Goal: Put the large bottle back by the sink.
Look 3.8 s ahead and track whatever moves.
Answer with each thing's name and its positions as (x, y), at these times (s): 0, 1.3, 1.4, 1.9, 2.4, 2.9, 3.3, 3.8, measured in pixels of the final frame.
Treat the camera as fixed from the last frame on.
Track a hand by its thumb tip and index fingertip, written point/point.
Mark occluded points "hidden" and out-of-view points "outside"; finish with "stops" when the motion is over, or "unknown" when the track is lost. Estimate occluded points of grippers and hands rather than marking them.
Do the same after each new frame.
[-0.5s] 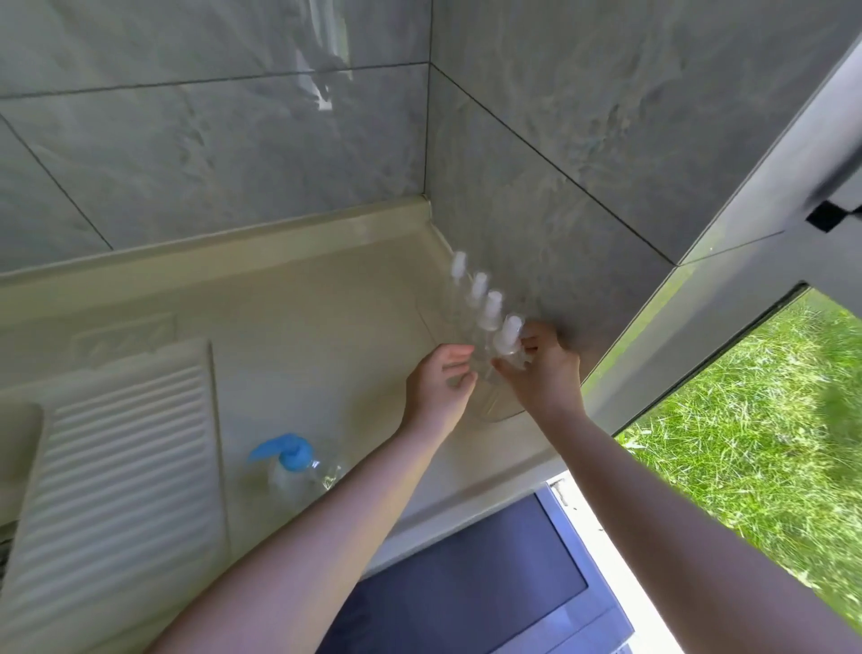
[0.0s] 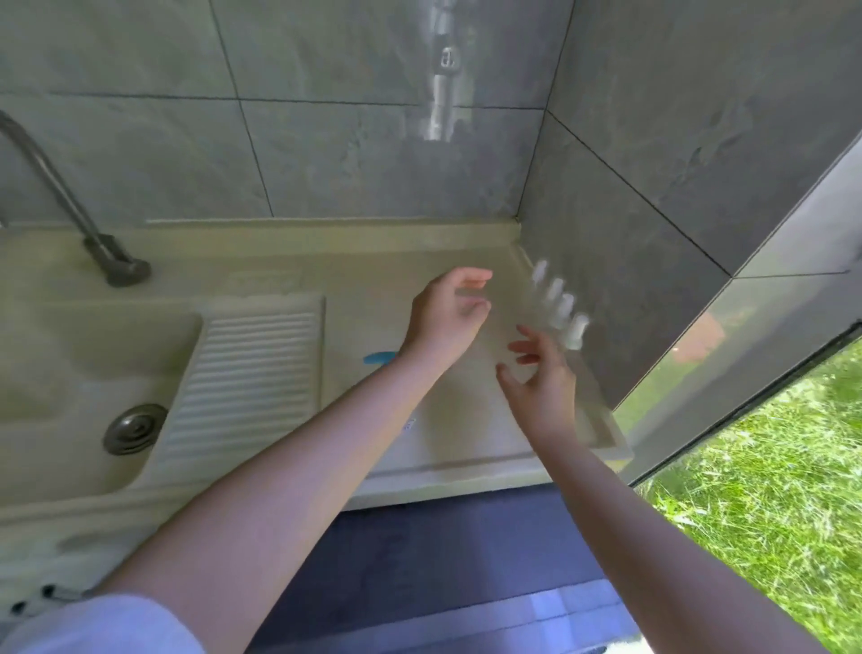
large clear bottle with blue pump: (384, 367) (352, 358) (354, 356) (341, 350) (275, 306) (251, 246) (259, 233) (250, 239)
left hand: (481, 304)/(489, 278) (320, 419)/(314, 384) (327, 417)/(319, 382) (323, 405)/(303, 372) (268, 353)/(261, 328) (256, 279)/(248, 264) (262, 259)/(250, 243) (261, 273)/(248, 256)
right hand: (500, 369)/(516, 331) (337, 341)/(374, 322) (340, 337)/(373, 320) (323, 348)/(358, 306) (269, 308)/(290, 270) (249, 257)/(284, 229) (261, 236)/(287, 219) (254, 244)/(270, 221)

